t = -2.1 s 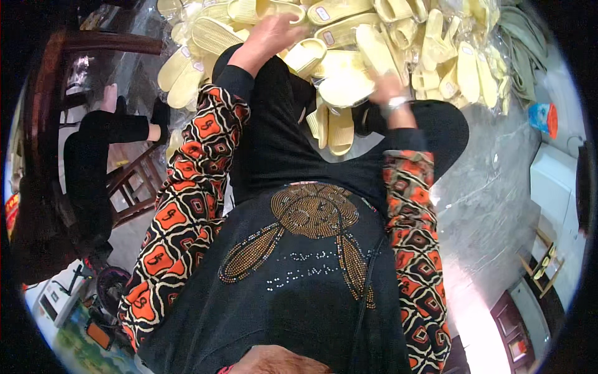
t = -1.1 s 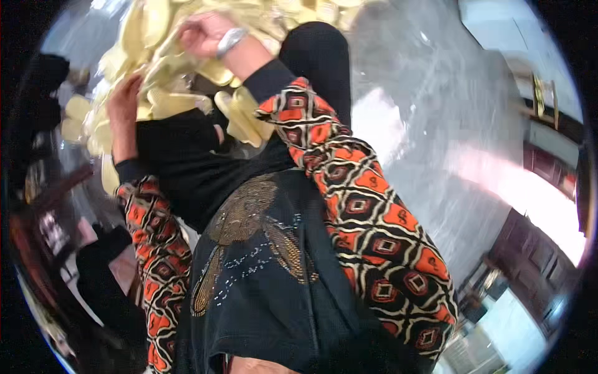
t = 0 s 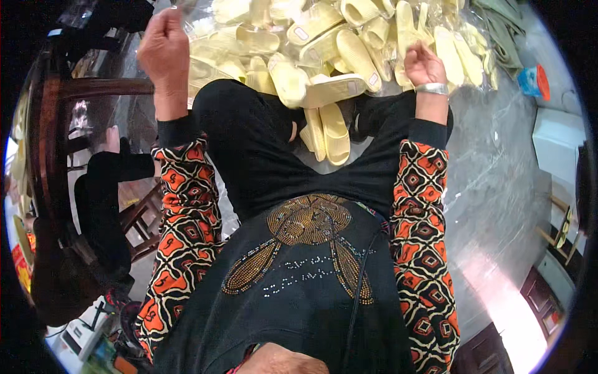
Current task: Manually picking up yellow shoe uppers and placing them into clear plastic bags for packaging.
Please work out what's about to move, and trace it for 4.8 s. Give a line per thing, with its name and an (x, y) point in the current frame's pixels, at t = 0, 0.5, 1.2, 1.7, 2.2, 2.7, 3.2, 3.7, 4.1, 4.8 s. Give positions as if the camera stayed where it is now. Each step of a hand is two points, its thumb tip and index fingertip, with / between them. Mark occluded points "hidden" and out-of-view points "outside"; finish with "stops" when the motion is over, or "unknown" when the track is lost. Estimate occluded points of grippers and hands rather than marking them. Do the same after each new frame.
clear plastic bag: (360, 58) (360, 58) (360, 58) (360, 58) (358, 54) (308, 25) (249, 55) (235, 53) (245, 80) (273, 94)
yellow slipper: (359, 58) (359, 58) (359, 58) (359, 58) (360, 54) (322, 22) (286, 65) (313, 66) (318, 82) (333, 81)
left hand: (178, 8)/(174, 7) (177, 31)/(180, 37) (176, 30)/(181, 35) (201, 29)/(203, 33) (208, 28)/(210, 33) (222, 28)/(224, 31) (246, 30)/(249, 33) (276, 67)/(285, 70) (295, 89)/(291, 94) (316, 119)/(315, 112)
right hand: (421, 43)/(418, 45) (349, 62)/(362, 60) (345, 70)/(343, 53) (342, 69)/(329, 51) (344, 66)/(343, 64) (357, 19)/(357, 17) (299, 34)/(296, 30) (281, 101)/(278, 97) (299, 123)/(286, 115) (269, 47)/(296, 15)

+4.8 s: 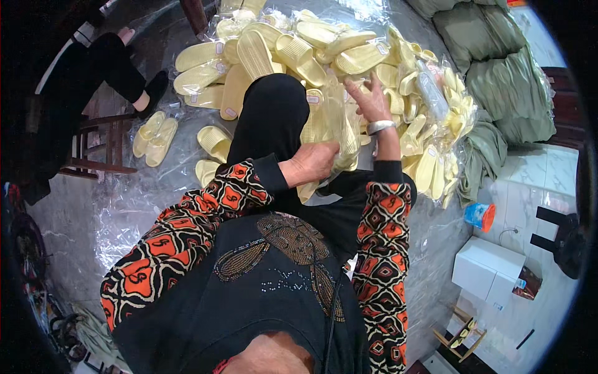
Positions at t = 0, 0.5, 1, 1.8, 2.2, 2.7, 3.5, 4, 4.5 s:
yellow slipper: (313, 114) (313, 114) (313, 114) (313, 114) (313, 114) (313, 114) (320, 128) (303, 116) (291, 113)
clear plastic bag: (338, 122) (349, 119) (372, 121) (421, 119) (441, 223) (363, 282) (364, 257) hidden hidden
yellow slipper: (344, 136) (341, 127) (346, 133) (343, 139) (343, 139) (343, 139) (343, 139) (343, 139) (325, 117)
left hand: (331, 158)/(333, 151) (331, 163)/(343, 127) (335, 139)/(347, 118) (413, 82)/(425, 77) (347, 114)/(349, 106) (327, 154)/(329, 146) (298, 137)/(293, 133) (307, 135)/(296, 138) (298, 138)/(293, 136)
right hand: (346, 86)/(371, 78) (377, 90)/(377, 89) (414, 87)/(419, 77) (437, 122)/(440, 120) (430, 246)/(426, 243) (336, 283)/(334, 284) (363, 250)/(357, 247) (355, 144)/(360, 132) (334, 145)/(334, 141)

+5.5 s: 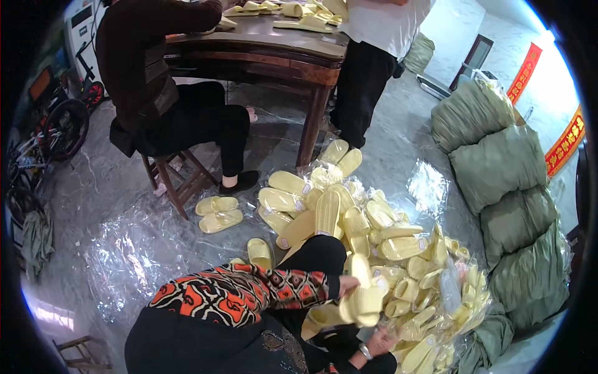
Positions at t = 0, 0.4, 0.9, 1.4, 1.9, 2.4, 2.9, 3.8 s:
yellow slipper: (358, 280) (341, 12) hidden hidden hidden hidden hidden hidden
yellow slipper: (366, 307) (399, 75) hidden hidden hidden hidden hidden hidden
yellow slipper: (327, 213) (327, 213) (327, 213) (327, 213) (341, 221) (348, 229) (335, 233) (352, 234)
left hand: (359, 287)/(362, 291) (308, 19)/(315, 12) (284, 219)/(279, 228) (264, 284)/(259, 279) (326, 253)/(316, 235) (319, 245)/(316, 245) (305, 257)/(302, 253) (321, 271)/(317, 267)
right hand: (384, 332)/(395, 329) (393, 320)/(398, 317) (371, 327)/(375, 323) (310, 332)/(318, 327) (315, 336)/(321, 333) (309, 322)/(320, 323) (292, 316)/(303, 318) (304, 322)/(306, 324)

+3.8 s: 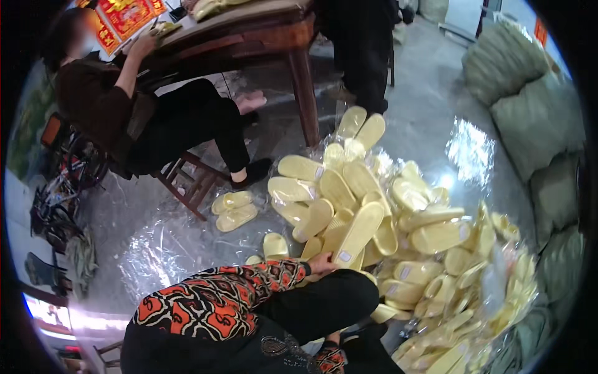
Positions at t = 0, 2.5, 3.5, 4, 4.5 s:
yellow slipper: (359, 234) (189, 51) stops
yellow slipper: hidden (376, 307) (443, 346) (441, 339) (422, 288)
yellow slipper: hidden (337, 232) (337, 232) (348, 232) (364, 224)
left hand: (340, 267)/(336, 260) (270, 209)/(276, 218) (301, 257)/(295, 261) (347, 230)/(350, 230) (354, 227)/(364, 222)
right hand: (328, 318)/(331, 319) (352, 320)/(358, 314) (446, 360)/(448, 359) (440, 346)/(452, 345) (433, 311)/(443, 297)

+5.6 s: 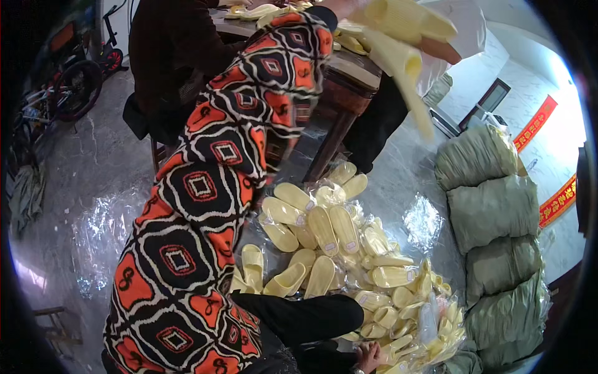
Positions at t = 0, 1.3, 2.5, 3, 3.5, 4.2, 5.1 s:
yellow slipper: (286, 280) (286, 280) (244, 253) (320, 239) hidden hidden hidden
left hand: outside (248, 292)/(241, 287) (253, 263)/(253, 264) (330, 223)/(329, 226) (321, 124)/(319, 124) (239, 295)/(227, 293) (230, 295)/(224, 293)
right hand: (374, 342)/(374, 338) (307, 349)/(312, 345) (308, 364)/(311, 367) (310, 345)/(316, 345) (317, 337)/(318, 334) (320, 352)/(322, 348) (313, 346)/(315, 341)

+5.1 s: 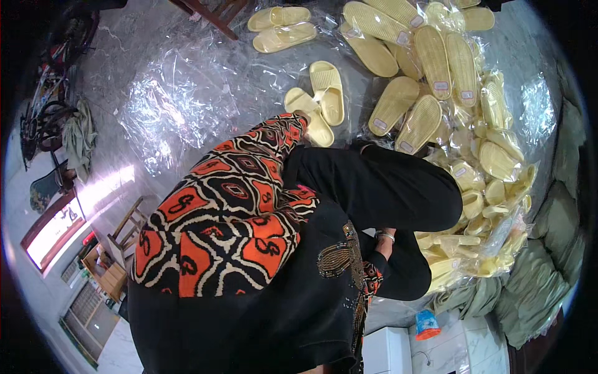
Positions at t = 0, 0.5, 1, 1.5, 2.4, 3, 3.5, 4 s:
bagged pair of yellow slippers: (318, 103) (370, 105) (501, 328) (456, 253) (449, 256) (449, 244) (452, 238) (454, 238)
left hand: (308, 125)/(302, 122) (374, 74)/(368, 86) (420, 307)/(417, 274) (409, 255)/(414, 238) (465, 221)/(460, 225) (418, 88)/(416, 84) (324, 53)/(327, 38) (321, 47)/(320, 48)
right hand: (388, 214)/(392, 206) (419, 222)/(425, 216) (487, 262)/(491, 237) (464, 270)/(470, 268) (462, 309)/(468, 300) (462, 269)/(461, 266) (447, 272)/(445, 270) (445, 271)/(443, 269)

